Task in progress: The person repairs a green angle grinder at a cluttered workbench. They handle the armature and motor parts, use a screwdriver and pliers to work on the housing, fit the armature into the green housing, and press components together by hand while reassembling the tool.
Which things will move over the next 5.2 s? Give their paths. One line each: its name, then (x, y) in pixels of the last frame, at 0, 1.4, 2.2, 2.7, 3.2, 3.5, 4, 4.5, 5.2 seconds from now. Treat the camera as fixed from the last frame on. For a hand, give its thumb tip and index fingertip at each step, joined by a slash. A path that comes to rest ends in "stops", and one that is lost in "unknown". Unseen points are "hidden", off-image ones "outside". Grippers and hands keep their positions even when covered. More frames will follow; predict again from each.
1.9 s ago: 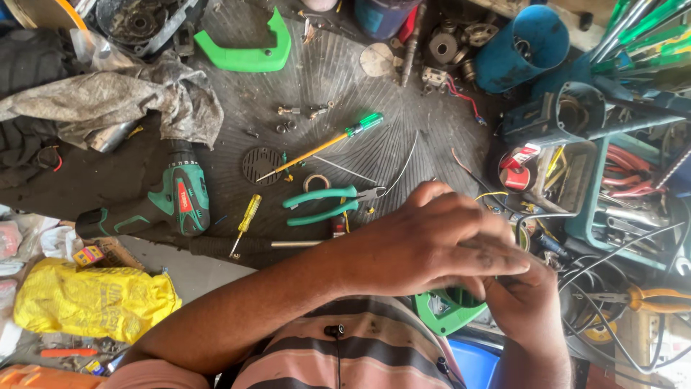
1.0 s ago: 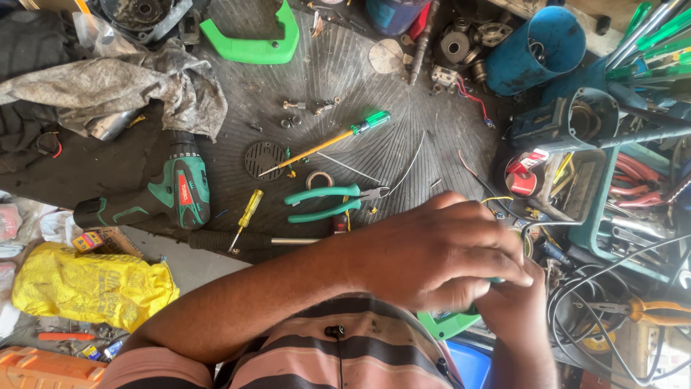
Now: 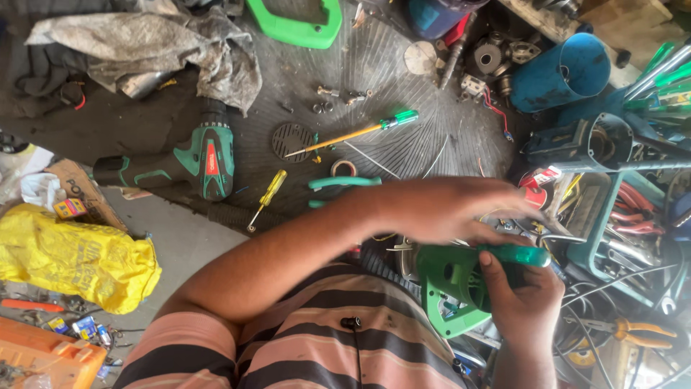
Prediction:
green power tool body: (453, 283) (462, 322) (484, 310) (493, 315) (495, 318) (492, 315) (484, 310) (475, 302) (483, 309)
green-handled steel screwdriver: (516, 256) hidden (529, 273) hidden hidden hidden hidden (535, 264) hidden
left hand: (497, 243)/(538, 215) (531, 323)/(549, 293) (544, 304)/(591, 279) (534, 291)/(584, 288) (549, 296)/(586, 290) (547, 300)/(577, 289) (559, 306)/(600, 292) (557, 288)/(602, 269) (556, 304)/(599, 279)
right hand: (485, 258)/(491, 245) (482, 259)/(497, 242) (496, 270)/(506, 242) (497, 274)/(505, 254) (492, 277)/(502, 253) (490, 277)/(502, 252) (492, 269)/(503, 235) (483, 268)/(485, 252) (490, 270)/(495, 243)

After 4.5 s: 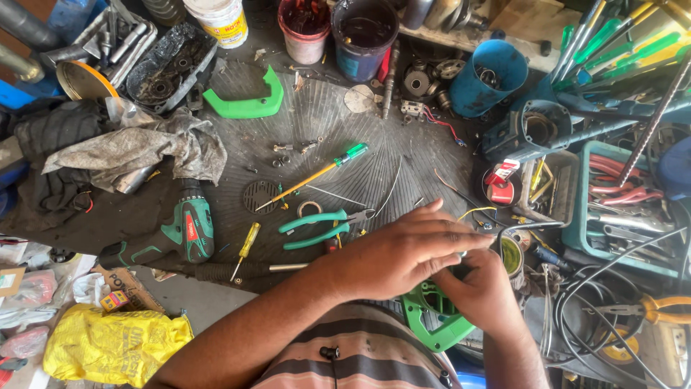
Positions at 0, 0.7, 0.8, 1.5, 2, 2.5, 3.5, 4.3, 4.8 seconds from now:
green power tool body: (434, 305) (433, 309) (433, 309) (456, 296) (477, 289) (527, 251) (491, 331) (482, 333) (496, 336)
green-handled steel screwdriver: (461, 254) hidden hidden hidden hidden hidden (433, 261) (462, 372) (475, 371)
left hand: (458, 270)/(488, 243) (455, 285)/(476, 252) (457, 269)/(483, 250) (451, 239)/(457, 245) (465, 262)/(469, 263) (467, 254)/(449, 264) (433, 277)/(447, 241) (453, 376)/(466, 367) (468, 375)/(479, 366)
right hand: (434, 270)/(433, 254) (432, 269)/(432, 243) (433, 273)/(431, 244) (479, 280)/(450, 258) (474, 283)/(443, 259) (497, 265)/(450, 249) (465, 333)/(476, 307) (441, 376)/(477, 330) (461, 385)/(484, 326)

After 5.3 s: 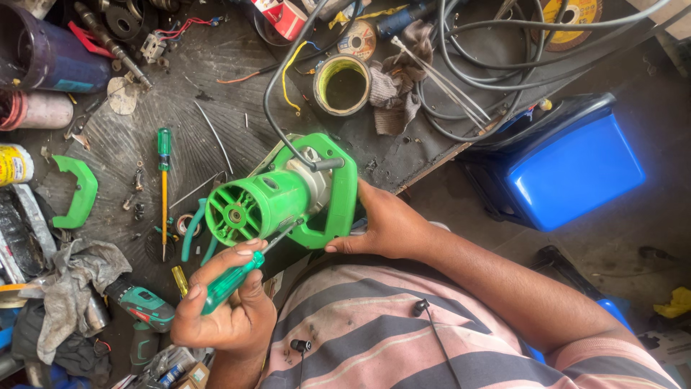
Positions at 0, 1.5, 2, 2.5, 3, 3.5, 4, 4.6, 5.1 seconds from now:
green power tool body: (283, 198) (248, 213) (221, 214) (206, 207) (225, 193) (214, 206) (218, 199) (205, 208) (202, 205)
green-handled steel screwdriver: (238, 276) (233, 260) (222, 264) (224, 265) (215, 247) (210, 253) hidden hidden hidden
left hand: (256, 270)/(200, 285) (235, 290)/(230, 251) (237, 309)/(197, 267) (219, 283)/(182, 245) (217, 293)/(180, 266) (210, 290)/(198, 265) (220, 283)/(190, 260) (220, 287)/(190, 263) (216, 303)/(187, 275)
right hand: (331, 253)/(336, 176) (350, 222)/(346, 194) (259, 260)/(222, 244) (248, 259)/(220, 230) (240, 267)/(205, 231) (238, 264)/(217, 222) (247, 252)/(212, 222) (245, 259)/(220, 222) (245, 265)/(223, 227)

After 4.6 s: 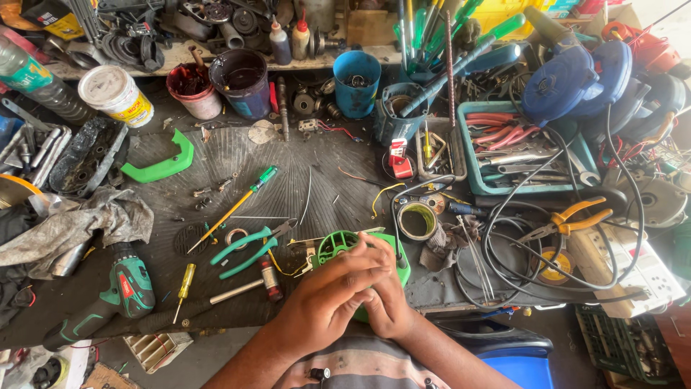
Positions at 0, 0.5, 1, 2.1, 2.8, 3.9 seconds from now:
green-handled steel screwdriver: hidden hidden (364, 280) (374, 291) (371, 278) hidden
right hand: (354, 294)/(350, 262) (352, 298)/(356, 266) (361, 302)/(353, 271) (352, 305)/(355, 280) (352, 299)/(363, 269) (354, 296)/(358, 250)

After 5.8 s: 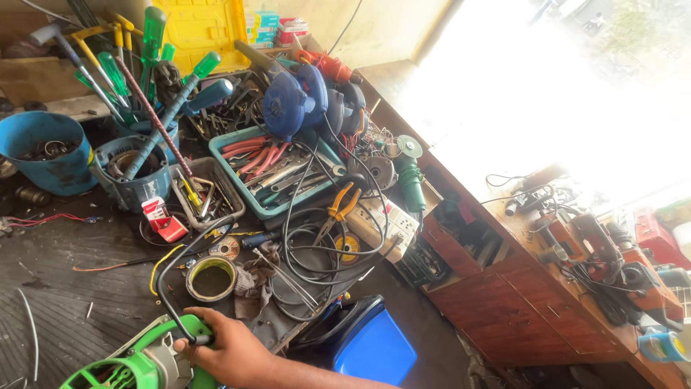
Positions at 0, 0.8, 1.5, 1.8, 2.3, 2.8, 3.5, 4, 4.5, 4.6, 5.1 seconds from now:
green power tool body: (146, 365) (155, 349) (166, 388) (160, 386) outside outside outside outside outside outside outside
right hand: (177, 350)/(187, 316) (192, 347)/(191, 314) (196, 348)/(185, 318) (190, 348)/(171, 321) (151, 373)/(144, 331) outside/(128, 374) outside/(127, 378) outside/(130, 377) outside/(121, 377) outside/(115, 380) outside/(150, 364)

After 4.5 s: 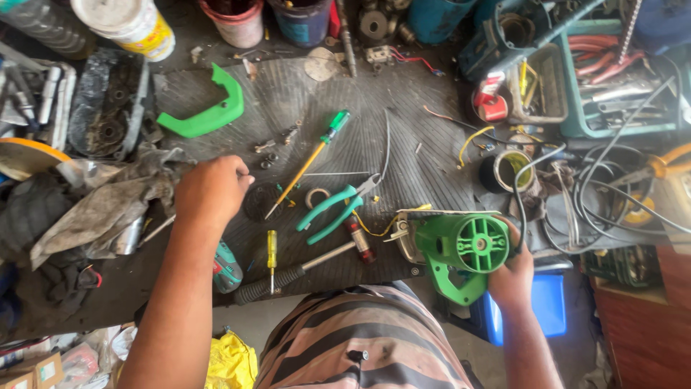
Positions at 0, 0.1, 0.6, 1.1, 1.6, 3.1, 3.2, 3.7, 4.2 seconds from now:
green power tool body: (461, 249) (459, 249) (467, 248) (546, 227) (533, 223) (591, 226) (589, 227) (593, 228) (585, 227)
green-handled steel screwdriver: (167, 221) (182, 228) (506, 167) (571, 179) (576, 176) (587, 196) (586, 193) (601, 188) (595, 189)
left hand: (251, 177)/(246, 170) (270, 181)/(270, 167) (495, 175)/(546, 138) (577, 198)/(572, 147) (585, 191)/(577, 151) (611, 200)/(601, 175) (608, 206)/(607, 177) (636, 204)/(632, 179) (613, 203)/(611, 182)
right hand: (482, 243)/(492, 218) (482, 245)/(492, 218) (500, 248)/(511, 220) (558, 224)/(595, 199) (552, 210)/(534, 189) (579, 214)/(567, 191) (574, 211)/(562, 187) (578, 217)/(571, 192) (573, 213)/(563, 190)

